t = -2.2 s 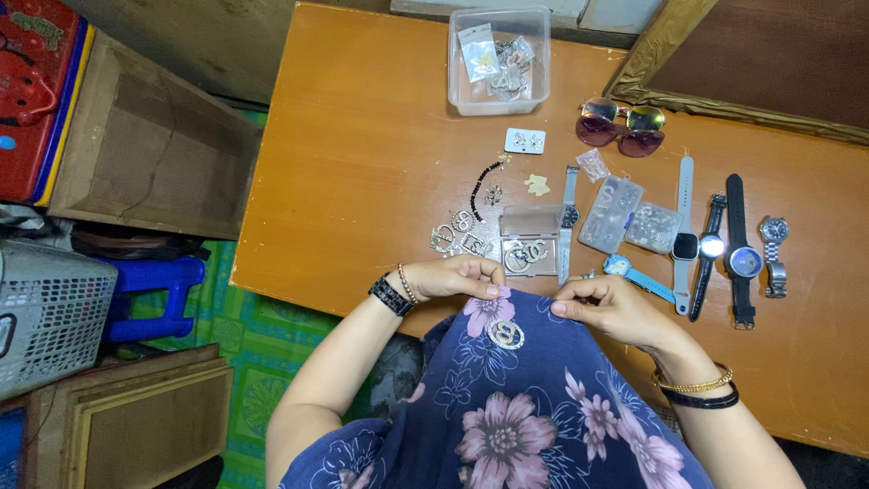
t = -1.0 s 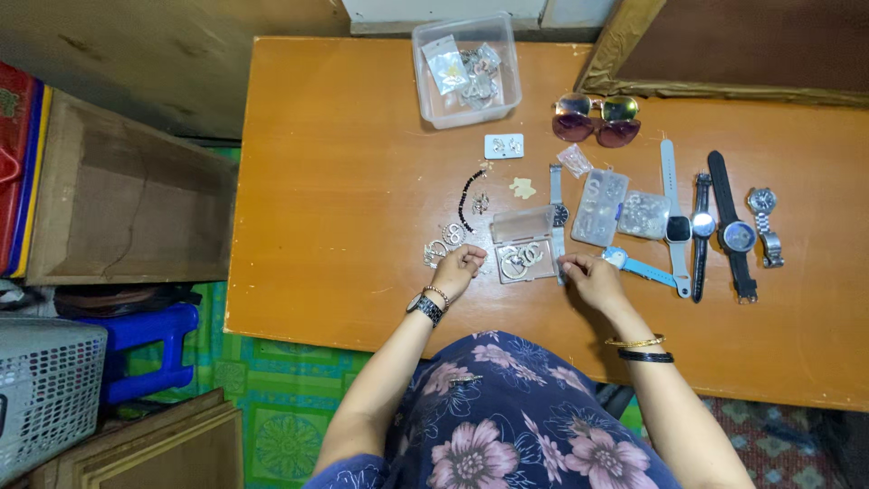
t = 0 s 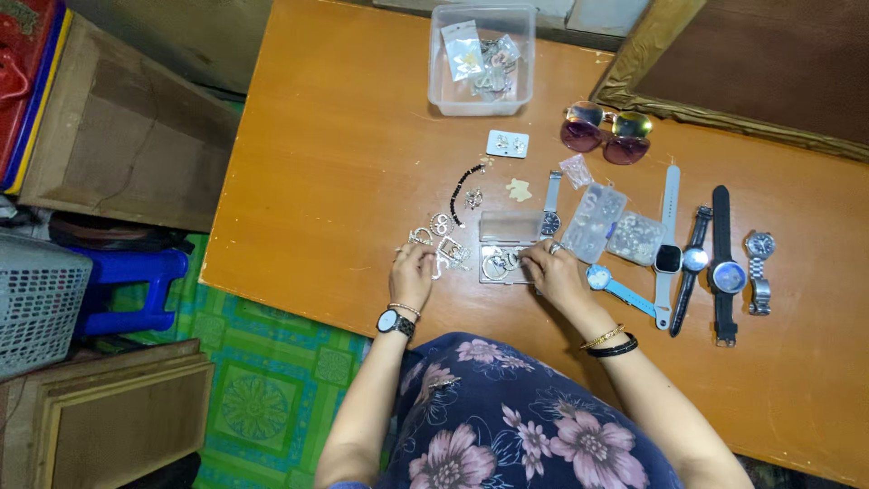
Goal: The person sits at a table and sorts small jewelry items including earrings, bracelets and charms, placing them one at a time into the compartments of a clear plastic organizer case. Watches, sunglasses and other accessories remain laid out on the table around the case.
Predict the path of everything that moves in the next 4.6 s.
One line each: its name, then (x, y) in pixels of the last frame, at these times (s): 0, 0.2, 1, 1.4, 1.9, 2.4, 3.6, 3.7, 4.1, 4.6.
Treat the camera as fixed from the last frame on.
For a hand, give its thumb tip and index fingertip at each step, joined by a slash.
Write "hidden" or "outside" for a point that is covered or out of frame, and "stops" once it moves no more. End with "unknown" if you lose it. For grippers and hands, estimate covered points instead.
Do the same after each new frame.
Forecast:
square silver brooch: (452, 250) (452, 250) (465, 243) (522, 262) stops
S-shaped silver brooch: (439, 265) (439, 265) (439, 265) (439, 265) (439, 265) (439, 265) (439, 265) (439, 265) (445, 269) (491, 264)
left hand: (432, 254)/(433, 249) (450, 262)/(452, 237) (466, 246)/(461, 239) (505, 270)/(506, 250) (467, 270)/(466, 241) (460, 262)/(460, 248) (435, 276)/(430, 256) (439, 276)/(436, 264) (441, 272)/(437, 251) (489, 269)/(487, 244)
right hand: (525, 261)/(523, 255) (526, 257)/(524, 252) (522, 270)/(522, 259) (533, 265)/(532, 255) (524, 264)/(524, 260) (526, 263)/(533, 258) (505, 258)/(511, 253) (508, 258)/(514, 257) (510, 259)/(511, 256) (504, 267)/(499, 256)

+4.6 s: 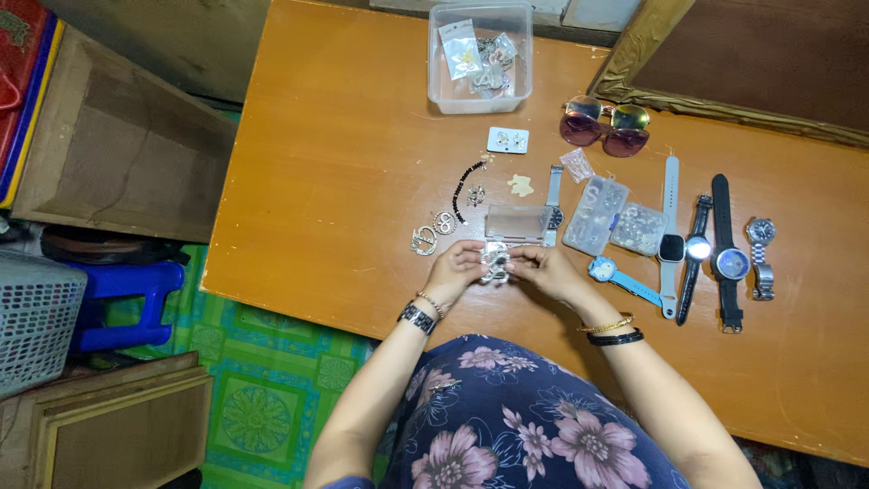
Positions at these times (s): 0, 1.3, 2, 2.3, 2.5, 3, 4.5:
S-shaped silver brooch: (494, 262) (513, 263) (513, 263) (513, 263) (513, 263) (540, 242) (522, 300)
round silver openwork brooch: (424, 240) (424, 240) (427, 241) (447, 253) (479, 254) (481, 261) (445, 245)
left hand: (490, 269)/(487, 244) (447, 244)/(451, 234) (430, 242)/(416, 230) (448, 250)/(437, 238) (480, 262)/(469, 246) (476, 266)/(465, 251) (446, 241)/(443, 240)
right hand: (507, 266)/(501, 255) (526, 259)/(524, 244) (538, 262)/(529, 249) (525, 274)/(528, 255) (527, 265)/(529, 254) (550, 242)/(549, 238) (513, 265)/(513, 258)

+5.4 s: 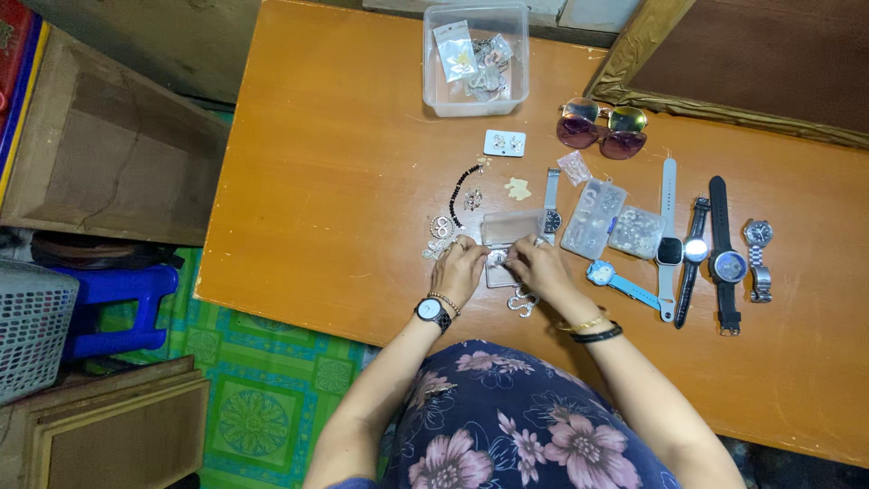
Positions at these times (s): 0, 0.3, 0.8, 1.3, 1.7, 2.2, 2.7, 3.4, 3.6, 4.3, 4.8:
silver ring buckle: hidden hidden hidden hidden (522, 261) (524, 259) (521, 259) (496, 264) stops
left hand: (483, 258)/(486, 254) (495, 269)/(487, 265) (490, 266)/(487, 259) (495, 271)/(488, 252) (493, 273)/(488, 252) (493, 252)/(488, 248) (493, 248)/(490, 242) (487, 247)/(486, 242) (486, 249)/(487, 242) (509, 280)/(498, 271) (488, 261)/(487, 261)
right hand: (508, 262)/(513, 256) (543, 248)/(548, 248) (536, 267)/(541, 263) (527, 272)/(530, 266) (532, 259)/(536, 256) (535, 257)/(536, 255) (532, 260)/(536, 259) (502, 258)/(505, 255) (503, 259)/(507, 259) (531, 271)/(530, 264) (528, 265)/(528, 259)

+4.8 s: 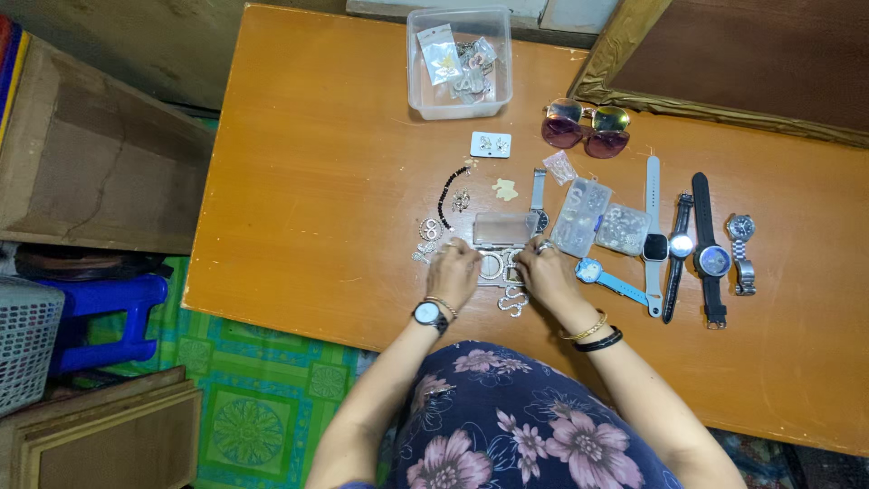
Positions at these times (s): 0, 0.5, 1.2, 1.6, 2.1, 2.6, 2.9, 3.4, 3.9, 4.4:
S-shaped silver brooch: (513, 302) (510, 302) (510, 302) (523, 270) (506, 262) (505, 265) (505, 265) hidden hidden hidden
round silver openwork brooch: (426, 253) (442, 261) (452, 265) (447, 253) (447, 253) (450, 259) (452, 261) (499, 263) stops
left hand: (479, 262)/(479, 262) (443, 270)/(423, 241) (453, 257)/(453, 251) (490, 258)/(487, 253) (482, 262)/(482, 260) (459, 273)/(439, 242) (462, 273)/(443, 242) (504, 281)/(494, 242) (436, 247)/(432, 227) (442, 238)/(429, 214)
right hand: (519, 266)/(519, 260) (520, 306)/(507, 293) (514, 306)/(515, 300) (541, 271)/(542, 265) (515, 254)/(511, 251) (530, 260)/(519, 253) (522, 260)/(518, 250) (521, 261)/(517, 252) (503, 277)/(498, 263) (525, 263)/(521, 254)

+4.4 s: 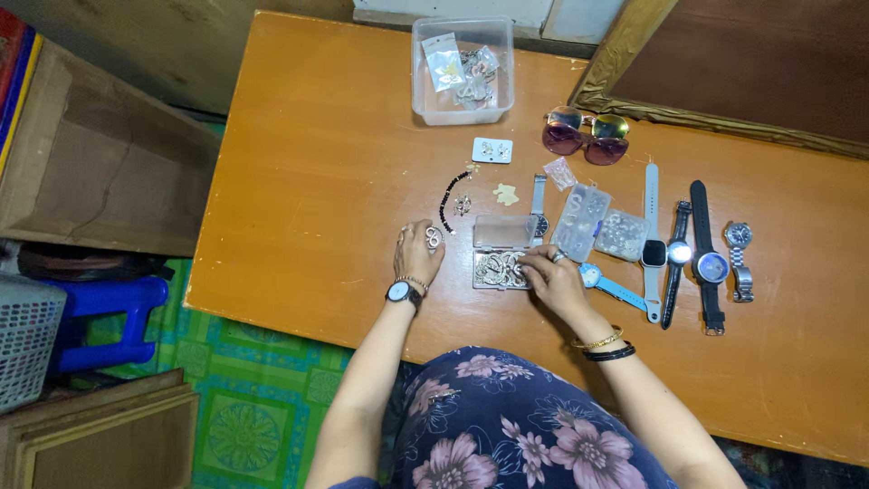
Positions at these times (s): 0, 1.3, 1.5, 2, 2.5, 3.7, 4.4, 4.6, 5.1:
clear plastic hinged case: (502, 253) (502, 253) (502, 253) (502, 253) (501, 255) (498, 270) stops
small round double-loop brooch: (432, 238) (487, 269) (487, 272) (490, 270) (490, 270) hidden hidden hidden hidden
left hand: (442, 243)/(430, 220) (485, 287)/(473, 258) (488, 287)/(482, 260) (485, 280)/(478, 253) (481, 242)/(476, 223) (463, 296)/(476, 273) (484, 289)/(477, 280) (484, 288)/(476, 261) (479, 293)/(478, 258)
right hand: (525, 269)/(521, 260) (493, 263)/(495, 258) (496, 267)/(494, 256) (541, 247)/(546, 232) (533, 255)/(534, 243) (517, 299)/(516, 275) (495, 290)/(505, 283) (495, 291)/(496, 265) (497, 293)/(493, 259)

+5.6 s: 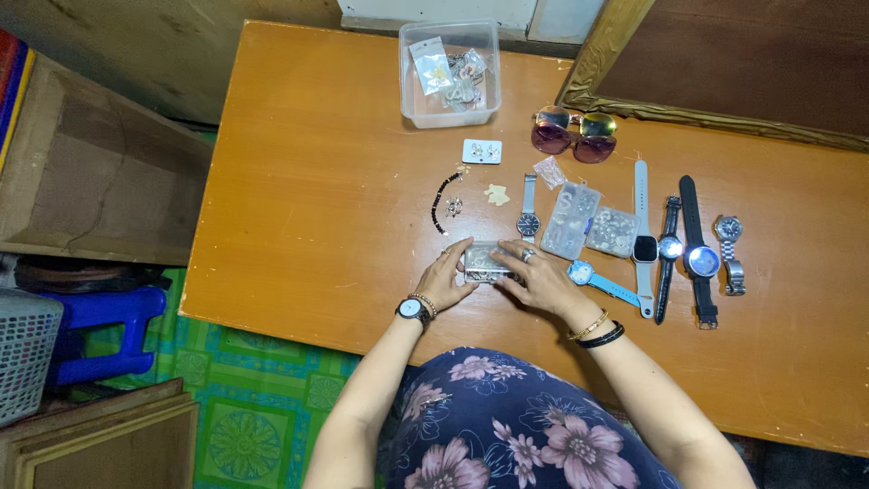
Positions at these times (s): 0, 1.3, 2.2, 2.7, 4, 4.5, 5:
clear plastic hinged case: (489, 262) (491, 264) (487, 260) (485, 260) (477, 267) (486, 266) (500, 283)
left hand: (475, 287)/(470, 238) (481, 286)/(471, 242) (477, 282)/(468, 239) (476, 282)/(468, 237) (493, 298)/(481, 245) (482, 295)/(486, 241) (491, 305)/(498, 255)
right hand: (499, 283)/(492, 254) (491, 287)/(494, 268) (496, 278)/(488, 264) (487, 278)/(486, 262) (546, 286)/(543, 267) (526, 276)/(526, 254) (511, 306)/(505, 256)

